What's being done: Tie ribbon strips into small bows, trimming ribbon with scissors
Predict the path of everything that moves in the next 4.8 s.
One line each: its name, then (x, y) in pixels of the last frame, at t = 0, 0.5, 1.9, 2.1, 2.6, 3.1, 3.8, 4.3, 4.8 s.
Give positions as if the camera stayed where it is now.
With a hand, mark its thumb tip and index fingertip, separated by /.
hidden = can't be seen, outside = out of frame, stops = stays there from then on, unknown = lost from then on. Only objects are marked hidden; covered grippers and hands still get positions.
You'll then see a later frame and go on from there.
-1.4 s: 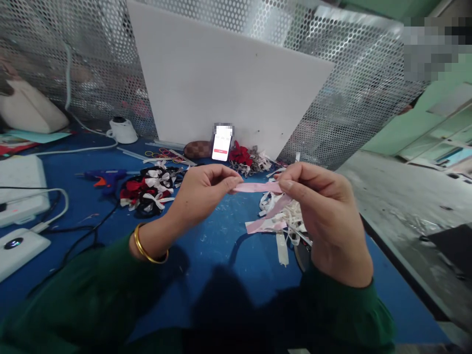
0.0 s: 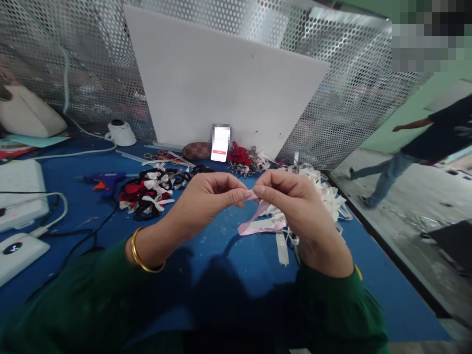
pink ribbon strip: (257, 201) (254, 194) (262, 209) (252, 216) (228, 234) (218, 243) (227, 240) (222, 238) (223, 241)
left hand: (256, 191)/(249, 198) (251, 181)/(245, 202) (256, 212)/(247, 223) (242, 217)/(233, 228) (230, 234)/(227, 241) (218, 222)/(231, 253) (228, 238)/(223, 242) (227, 241)/(225, 243) (230, 244)/(226, 249)
right hand: (253, 187)/(260, 200) (267, 181)/(271, 192) (278, 201)/(279, 215) (268, 213)/(265, 219) (234, 232)/(232, 236) (241, 231)/(234, 233) (243, 232)/(234, 228) (229, 238)/(226, 240) (232, 236)/(228, 247)

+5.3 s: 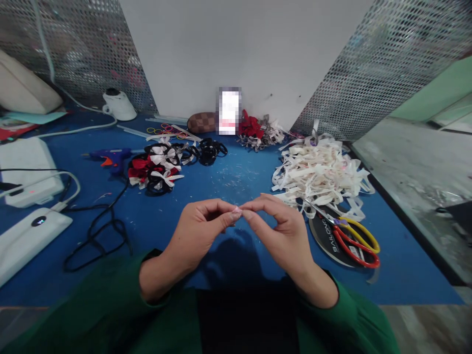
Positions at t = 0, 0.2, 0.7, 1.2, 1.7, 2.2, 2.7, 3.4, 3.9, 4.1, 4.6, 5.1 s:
pink ribbon strip: (237, 210) (239, 212) (252, 213) (239, 213) (239, 217) (239, 214) (242, 217) (247, 228) (241, 211) (242, 207) (243, 204) (265, 203)
bunch of black hair ties: (211, 150) (211, 150) (211, 150) (211, 150) (211, 150) (211, 150) (211, 150) (211, 150) (211, 150) (218, 149) (217, 142) (213, 138)
left hand: (244, 212)/(242, 216) (245, 213)/(242, 218) (247, 213)/(245, 215) (244, 215)/(244, 214) (243, 219)/(242, 220) (242, 214)/(241, 215) (245, 216)/(244, 219) (250, 224)/(244, 235) (206, 159)/(195, 151) (215, 158)/(209, 149) (224, 150)/(221, 137) (276, 180)/(266, 198)
right hand: (246, 210)/(242, 217) (248, 210)/(243, 218) (281, 193)/(273, 203) (247, 209)/(243, 214) (246, 212)/(242, 217) (245, 210)/(243, 216) (250, 209)/(246, 218) (241, 215)/(252, 229) (250, 203)/(261, 215) (247, 204)/(257, 215) (247, 205)/(257, 217) (268, 166)/(282, 183)

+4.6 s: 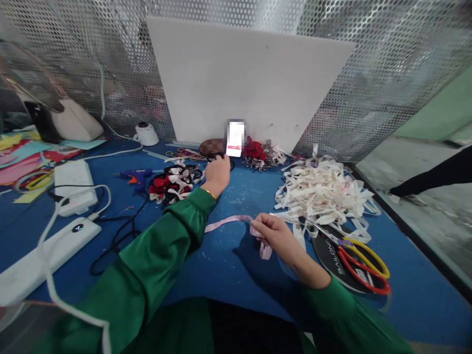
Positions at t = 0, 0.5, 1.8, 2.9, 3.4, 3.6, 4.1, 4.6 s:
pink ribbon strip: (246, 219) (262, 217) (262, 186) (272, 163) (272, 152) (299, 164) (298, 179) (268, 184)
left hand: (231, 171)/(229, 160) (270, 199)/(264, 213) (263, 185)/(255, 197) (245, 165)/(235, 177) (226, 149)/(221, 161) (251, 175)/(241, 186) (263, 196)/(253, 208) (259, 179)/(257, 191)
right hand: (250, 220)/(260, 232) (262, 187)/(276, 201) (264, 182)/(268, 189) (307, 159)/(320, 173) (331, 149)/(336, 169) (377, 132)/(370, 155) (364, 150)/(388, 151) (294, 158)/(295, 164)

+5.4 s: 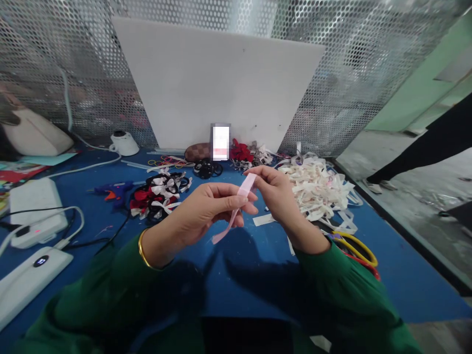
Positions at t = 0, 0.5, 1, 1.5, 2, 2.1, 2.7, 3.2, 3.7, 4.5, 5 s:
pink ribbon strip: (244, 190) (218, 166) (220, 167) (226, 173) (237, 193) (242, 194) (237, 198) (229, 179) (223, 172) (235, 187) (235, 190)
left hand: (250, 197)/(256, 200) (228, 175)/(226, 146) (227, 179)/(228, 146) (235, 187)/(235, 152) (240, 205)/(251, 184) (242, 214)/(255, 193) (236, 217)/(256, 193) (229, 195)/(244, 161) (230, 183)/(230, 151) (237, 199)/(243, 174) (235, 200)/(242, 174)
right hand: (250, 175)/(246, 177) (229, 190)/(229, 195) (228, 191)/(224, 196) (234, 186)/(230, 193) (252, 176)/(243, 174) (261, 168)/(249, 163) (252, 186)/(239, 164) (229, 189)/(223, 197) (229, 190)/(222, 197) (240, 181)/(237, 193) (263, 193)/(264, 200)

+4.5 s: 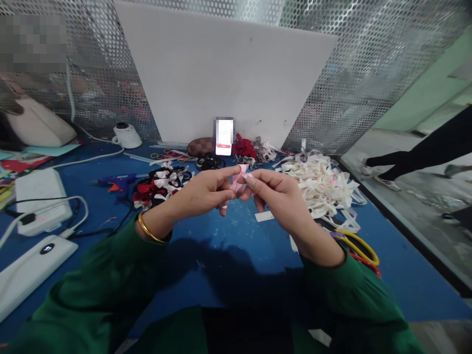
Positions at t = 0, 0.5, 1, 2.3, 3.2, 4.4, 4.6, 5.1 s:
left hand: (240, 193)/(247, 169) (239, 194)/(246, 169) (239, 197)/(252, 174) (251, 199)/(261, 184) (243, 186)/(247, 160) (245, 189)/(250, 165) (252, 195)/(261, 173) (244, 181)/(245, 156)
right hand: (245, 175)/(240, 188) (268, 188)/(268, 195) (246, 184)/(237, 184) (259, 172)/(254, 164) (259, 177)/(252, 181) (252, 183)/(244, 175) (243, 183)/(241, 174) (248, 173)/(251, 190)

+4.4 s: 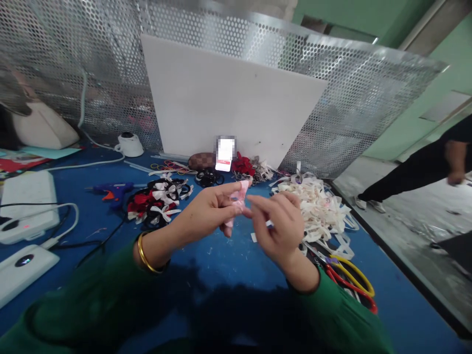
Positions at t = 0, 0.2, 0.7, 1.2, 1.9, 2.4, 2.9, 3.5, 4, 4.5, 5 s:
pink ribbon strip: (240, 199) (245, 206) (238, 195) (236, 194) (241, 202) (236, 209) (241, 206) (240, 204) (245, 204) (244, 192) (241, 192)
left hand: (247, 210)/(251, 185) (253, 216)/(261, 194) (246, 201)/(247, 176) (243, 199)/(243, 176) (248, 209)/(247, 191) (234, 180)/(250, 198) (246, 195)/(250, 196) (243, 195)/(244, 195) (246, 199)/(245, 204) (244, 199)/(239, 199) (244, 198)/(240, 198)
right hand: (253, 203)/(246, 195) (244, 203)/(242, 194) (250, 194)/(251, 210) (248, 203)/(250, 209) (265, 190)/(269, 210) (241, 212)/(231, 206) (258, 190)/(257, 203) (262, 188)/(259, 200) (264, 186)/(261, 199) (247, 197)/(246, 197) (247, 204)/(249, 213)

